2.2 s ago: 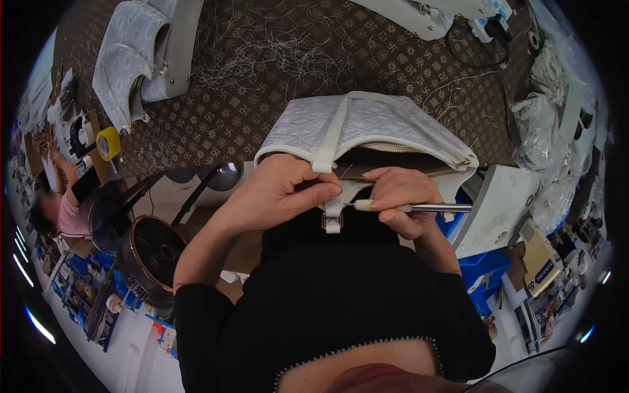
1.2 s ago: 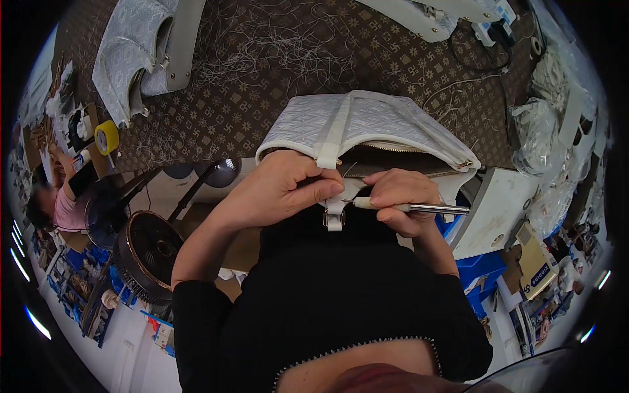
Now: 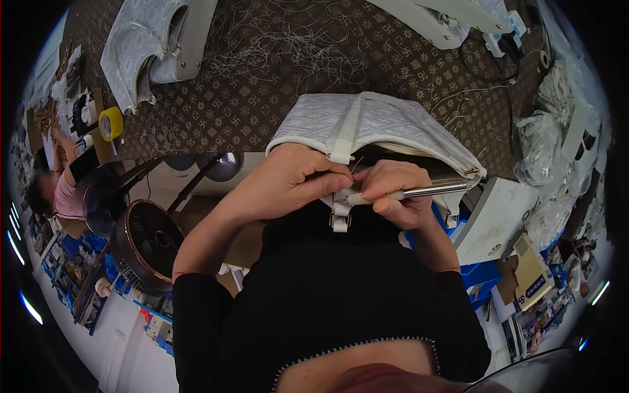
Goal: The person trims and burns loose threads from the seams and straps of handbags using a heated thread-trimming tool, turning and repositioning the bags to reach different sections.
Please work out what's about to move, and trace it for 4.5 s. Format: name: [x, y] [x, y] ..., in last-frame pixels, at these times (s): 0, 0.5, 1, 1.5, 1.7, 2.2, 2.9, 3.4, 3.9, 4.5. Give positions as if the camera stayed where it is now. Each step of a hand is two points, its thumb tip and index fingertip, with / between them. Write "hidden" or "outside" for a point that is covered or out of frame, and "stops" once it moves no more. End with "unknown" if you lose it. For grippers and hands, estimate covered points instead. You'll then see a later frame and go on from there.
pen-shaped heated thread trimmer: [405, 194] [404, 194] [418, 187] [428, 203] [446, 248] [516, 156] [506, 137] [503, 130] [503, 125] [503, 111]
white maze-patterned handbag: [375, 138] [375, 139] [390, 143] [412, 152] [419, 155] [416, 158] [388, 140] [379, 133] [390, 138] [447, 186]
left hand: [346, 184]/[348, 180] [347, 186]/[348, 181] [295, 152]/[300, 145] [333, 166]/[350, 89] [356, 170]/[355, 84] [394, 100]/[359, 46] [364, 117]/[346, 70] [352, 104]/[336, 83] [350, 16]/[363, 17] [484, 278]/[552, 241]
right hand: [370, 209]/[367, 197] [368, 210]/[365, 197] [386, 199]/[377, 187] [395, 214]/[387, 200] [411, 269]/[408, 248] [524, 144]/[513, 127] [504, 116]/[494, 106] [502, 115]/[493, 106] [503, 113]/[493, 105] [503, 100]/[494, 94]

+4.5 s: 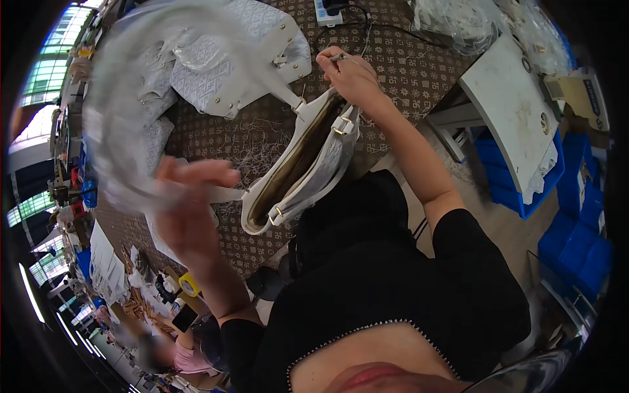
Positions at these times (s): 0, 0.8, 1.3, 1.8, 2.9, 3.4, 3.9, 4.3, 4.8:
pen-shaped heated thread trimmer: [337, 58] [343, 80] [362, 119] [358, 135] [364, 167] [364, 169] [364, 170] [365, 167] [362, 164]
white maze-patterned handbag: [301, 160] [291, 175] [299, 188] [285, 176] [281, 180] stops
left hand: [204, 198]/[193, 156] [265, 215]/[231, 196] [253, 257]/[253, 225] [319, 192]/[330, 189] [321, 192]/[325, 195] [321, 194]/[323, 198] unknown
right hand: [318, 59]/[323, 61] [322, 77]/[320, 81] [341, 115]/[338, 113] [339, 131]/[336, 128] [351, 194]/[345, 186] [351, 197]/[344, 188] [352, 197]/[345, 189] [352, 195]/[346, 186] [352, 191]/[344, 184]

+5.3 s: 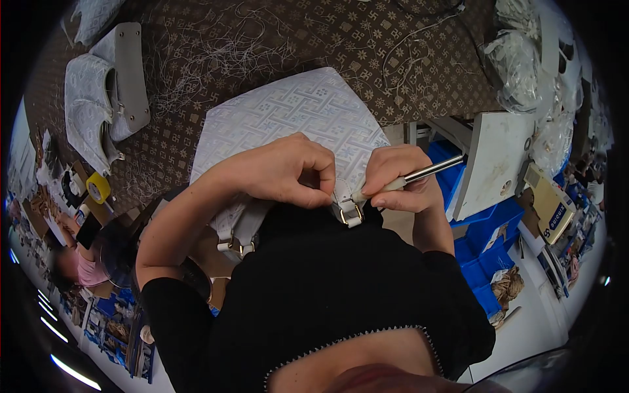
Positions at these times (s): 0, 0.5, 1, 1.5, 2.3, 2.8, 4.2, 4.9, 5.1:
pen-shaped heated thread trimmer: [405, 180] [403, 180] [403, 180] [403, 179] [441, 238] [386, 136] [400, 176] [388, 192] [388, 192]
white maze-patterned handbag: [289, 133] [289, 133] [289, 134] [289, 134] [318, 128] [321, 124] [340, 118] stops
left hand: [324, 199]/[320, 192] [326, 197]/[320, 191] [325, 197]/[320, 192] [314, 190]/[309, 182] [258, 189]/[283, 153] [295, 216]/[315, 182] [307, 187]/[302, 190] [312, 184]/[306, 189] [313, 184]/[308, 190]
right hand: [375, 208]/[369, 193] [370, 207]/[365, 194] [369, 208]/[363, 194] [370, 205]/[367, 193] [406, 243]/[415, 223] [355, 141]/[352, 125] [370, 194]/[365, 185] [354, 209]/[352, 199] [353, 209]/[351, 200]

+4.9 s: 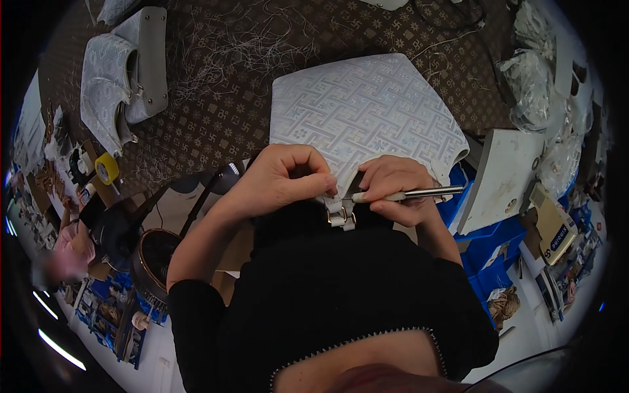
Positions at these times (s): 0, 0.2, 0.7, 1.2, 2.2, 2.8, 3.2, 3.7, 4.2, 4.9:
pen-shaped heated thread trimmer: [404, 195] [404, 195] [403, 195] [403, 195] [391, 187] [390, 187] [396, 179] [398, 147] [567, 248] [565, 197]
white maze-patterned handbag: [362, 121] [361, 121] [362, 121] [362, 122] [360, 123] [359, 123] [359, 125] [379, 110] [321, 67] outside
left hand: [332, 180]/[326, 185] [333, 180]/[327, 186] [334, 180]/[327, 186] [334, 181]/[328, 186] [326, 173]/[322, 176] [327, 173]/[321, 178] [271, 125]/[271, 100] [296, 174]/[318, 133] [168, 143]/[166, 116] outside
right hand: [370, 208]/[369, 199] [369, 209]/[368, 199] [367, 209]/[366, 200] [366, 210]/[365, 199] [355, 207]/[352, 198] [354, 206]/[351, 197] [359, 197]/[355, 188] [359, 166]/[353, 158] [558, 263]/[562, 248] [564, 202]/[563, 180]

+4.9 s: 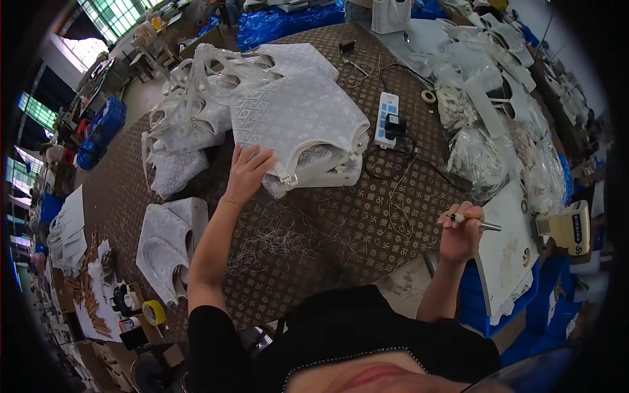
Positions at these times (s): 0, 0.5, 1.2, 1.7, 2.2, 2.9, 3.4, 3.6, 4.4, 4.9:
pen-shaped heated thread trimmer: [474, 223] [458, 217] [437, 220] [439, 239] [434, 226] [401, 235] [380, 229] [376, 219] [374, 211] [385, 218]
white diamond-patterned handbag: [160, 249] [160, 249] [162, 247] [165, 238] [153, 240] [304, 266] [305, 281] [305, 279] [302, 275] [305, 268]
left hand: [262, 165]/[272, 157] [260, 181]/[263, 155] [180, 272]/[165, 259] [176, 231]/[172, 216] [190, 215]/[191, 196] [295, 258]/[295, 252] [257, 285]/[246, 259] [253, 278]/[250, 264] [300, 334]/[300, 332] [184, 197]/[216, 152]
right hand: [474, 227]/[465, 217] [458, 218]/[446, 212] [441, 222]/[426, 215] [423, 238]/[417, 233] [416, 227]/[408, 222] [389, 231]/[381, 226] [364, 224]/[359, 218] [360, 213]/[357, 207] [354, 207]/[352, 201] [365, 209]/[362, 205]

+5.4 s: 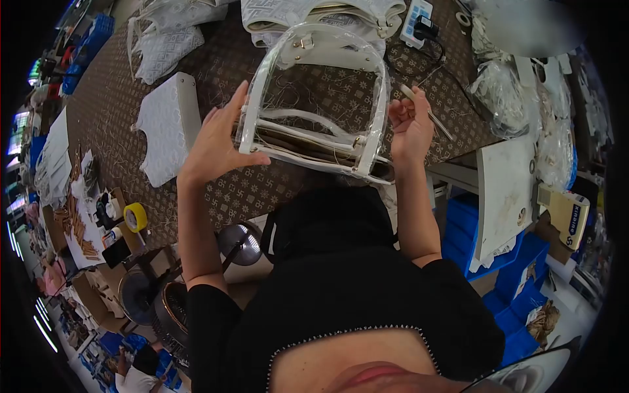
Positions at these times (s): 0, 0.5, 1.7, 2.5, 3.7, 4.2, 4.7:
pen-shaped heated thread trimmer: [426, 111] [428, 127] [401, 72] [410, 147] [410, 148] stops
white diamond-patterned handbag: [314, 149] [306, 170] [302, 146] [312, 172] [311, 165] [312, 167] [316, 163]
left hand: [272, 166]/[241, 85] [246, 137]/[250, 122] [295, 192]/[299, 175] [302, 158]/[308, 141] [343, 212]/[340, 204] [344, 212]/[371, 193] [345, 214]/[358, 196]
right hand: [421, 95]/[414, 89] [423, 113]/[415, 102] [383, 60]/[375, 59] [395, 141]/[383, 136] [403, 143]/[390, 141] stops

